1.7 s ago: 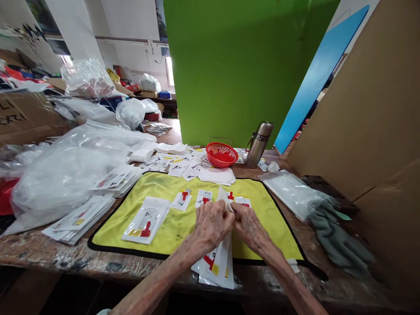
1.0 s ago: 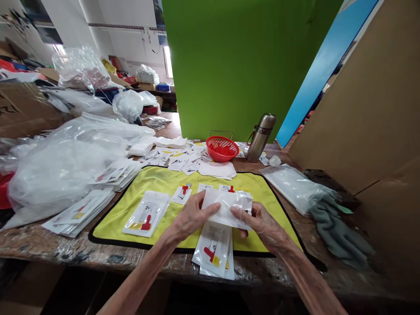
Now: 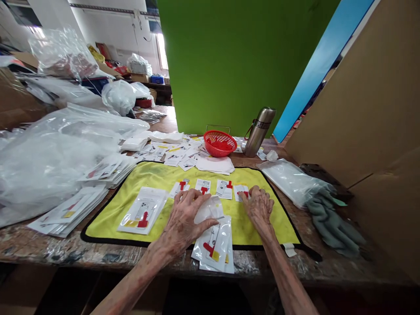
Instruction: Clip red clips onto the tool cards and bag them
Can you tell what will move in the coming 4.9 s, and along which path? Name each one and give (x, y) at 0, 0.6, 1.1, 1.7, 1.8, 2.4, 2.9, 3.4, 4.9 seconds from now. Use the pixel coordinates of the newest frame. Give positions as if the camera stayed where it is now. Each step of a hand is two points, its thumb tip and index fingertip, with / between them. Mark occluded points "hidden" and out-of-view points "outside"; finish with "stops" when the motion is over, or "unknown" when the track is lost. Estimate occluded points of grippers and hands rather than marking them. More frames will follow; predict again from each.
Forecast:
white zip bag with clear front: (210, 210) (209, 208) (219, 216) (218, 210) (220, 211) (216, 216) (209, 234) (205, 239) (214, 239)
tool card with red clip: (241, 192) (242, 202) (231, 218) (220, 211) (221, 212) (214, 217) (205, 239) (209, 245) (216, 242)
left hand: (215, 219)/(212, 197) (216, 218)/(212, 195) (219, 230)/(223, 202) (220, 224)/(222, 196) (221, 225)/(223, 197) (225, 233)/(227, 202) (219, 213)/(209, 218) (215, 210)/(207, 215) (217, 169)/(216, 170)
right hand: (243, 193)/(248, 194) (238, 201)/(242, 205) (227, 216)/(234, 219) (222, 205)/(225, 208) (220, 208)/(225, 214) (215, 216)/(209, 216) (217, 229)/(212, 228) (217, 215)/(216, 220) (243, 176)/(241, 178)

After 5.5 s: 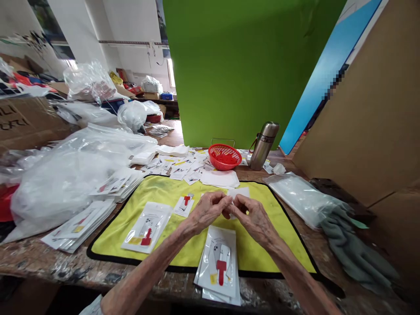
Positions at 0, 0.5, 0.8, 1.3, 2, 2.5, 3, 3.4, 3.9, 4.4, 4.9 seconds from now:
white zip bag with clear front: (236, 195) (231, 200) (237, 209) (234, 220) (224, 225) (191, 215) (188, 190) (188, 193) (190, 194) stops
left hand: (237, 198)/(231, 211) (226, 212)/(226, 219) (234, 217)/(232, 226) (228, 213)/(225, 215) (227, 234)/(224, 213) (199, 224)/(192, 208) (191, 179)/(194, 181) (191, 183)/(196, 185) (191, 183)/(198, 184) (191, 184)/(198, 185) (192, 186)/(200, 187)
right hand: (226, 203)/(236, 215) (238, 210)/(238, 219) (240, 216)/(236, 216) (241, 224)/(233, 220) (230, 214)/(233, 224) (232, 202)/(234, 200) (239, 201)/(238, 205) (239, 203)/(242, 207) (238, 207)/(237, 206) (226, 200)/(229, 204) (227, 205)/(229, 199)

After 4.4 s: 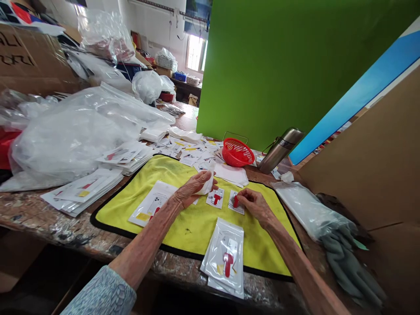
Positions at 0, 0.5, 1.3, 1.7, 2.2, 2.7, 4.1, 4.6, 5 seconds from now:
white zip bag with clear front: (205, 184) (208, 185) (221, 183) (236, 200) (238, 207) (239, 214) (234, 234) (236, 246) (239, 242)
tool card with red clip: (237, 202) (238, 203) (252, 201) (274, 198) (248, 206) (244, 213) (242, 236) (245, 248) (246, 244)
left hand: (211, 172)/(214, 175) (214, 175)/(215, 178) (229, 190)/(223, 180) (242, 214)/(240, 190) (242, 221)/(240, 198) (243, 232)/(242, 205) (249, 221)/(237, 226) (257, 224)/(241, 228) (253, 213)/(238, 217)
right hand: (237, 196)/(238, 200) (235, 201)/(237, 196) (247, 194)/(250, 195) (273, 189)/(272, 190) (253, 199)/(246, 206) (246, 214)/(246, 218) (246, 235)/(236, 233) (250, 238)/(244, 241) (250, 217)/(242, 222)

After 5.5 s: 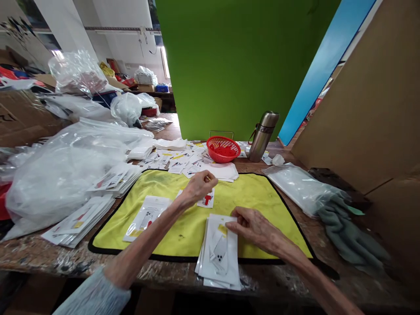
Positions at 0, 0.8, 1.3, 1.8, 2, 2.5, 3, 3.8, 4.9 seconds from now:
white zip bag with clear front: hidden (231, 177) (233, 187) (237, 197) (242, 194) (236, 203) (227, 212) (191, 200) (209, 208)
tool card with red clip: (207, 199) (207, 199) (207, 199) (207, 199) (207, 199) (207, 199) (207, 199) (205, 197) (227, 210)
left hand: (217, 181)/(215, 185) (221, 178)/(220, 179) (235, 185)/(231, 195) (235, 202)/(235, 206) (241, 197)/(235, 199) (231, 193)/(225, 204) (237, 234)/(231, 199) (196, 189)/(196, 191) (219, 231)/(211, 196)
right hand: (228, 220)/(235, 224) (242, 177)/(243, 184) (231, 190)/(239, 201) (239, 200)/(239, 202) (242, 197)/(244, 202) (241, 208)/(235, 207) (223, 212)/(227, 219) (205, 197)/(213, 189) (222, 209)/(227, 206)

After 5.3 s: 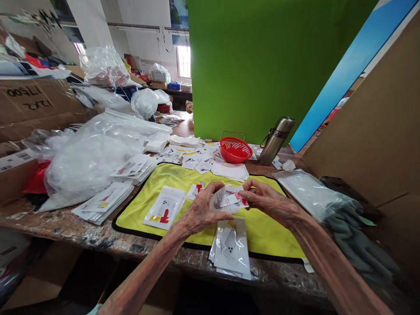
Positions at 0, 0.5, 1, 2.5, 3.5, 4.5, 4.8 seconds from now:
white zip bag with clear front: (224, 200) (230, 208) (224, 225) (230, 243) stops
tool card with red clip: (235, 199) (229, 210) (220, 230) (232, 243) stops
left hand: (236, 218)/(227, 190) (241, 228)/(235, 195) (237, 202)/(228, 206) (229, 171)/(229, 167) (243, 184)/(244, 193) (249, 196)/(246, 200) (241, 200)/(238, 200)
right hand: (236, 195)/(241, 196) (227, 205)/(228, 208) (226, 211)/(227, 216) (251, 207)/(249, 209) (243, 186)/(250, 197) (248, 201)/(248, 206) (245, 203)/(245, 209)

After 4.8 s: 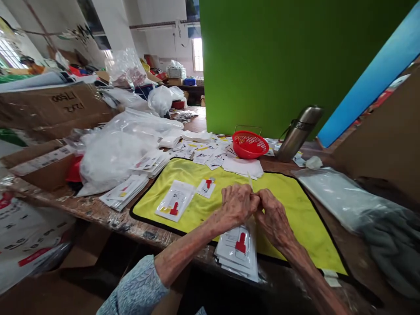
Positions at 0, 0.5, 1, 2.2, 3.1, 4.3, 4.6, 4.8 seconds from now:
white zip bag with clear front: (251, 186) (249, 187) (248, 187) (249, 194) (243, 208) (195, 193) stops
left hand: (251, 198)/(248, 198) (248, 195)/(245, 198) (250, 199)/(248, 198) (248, 201)/(242, 208) (248, 227)/(243, 191) (201, 179)/(200, 184) stops
right hand: (256, 202)/(255, 208) (254, 202)/(253, 208) (249, 200)/(252, 206) (253, 200)/(250, 202) (234, 205)/(239, 212) (208, 183)/(211, 180) stops

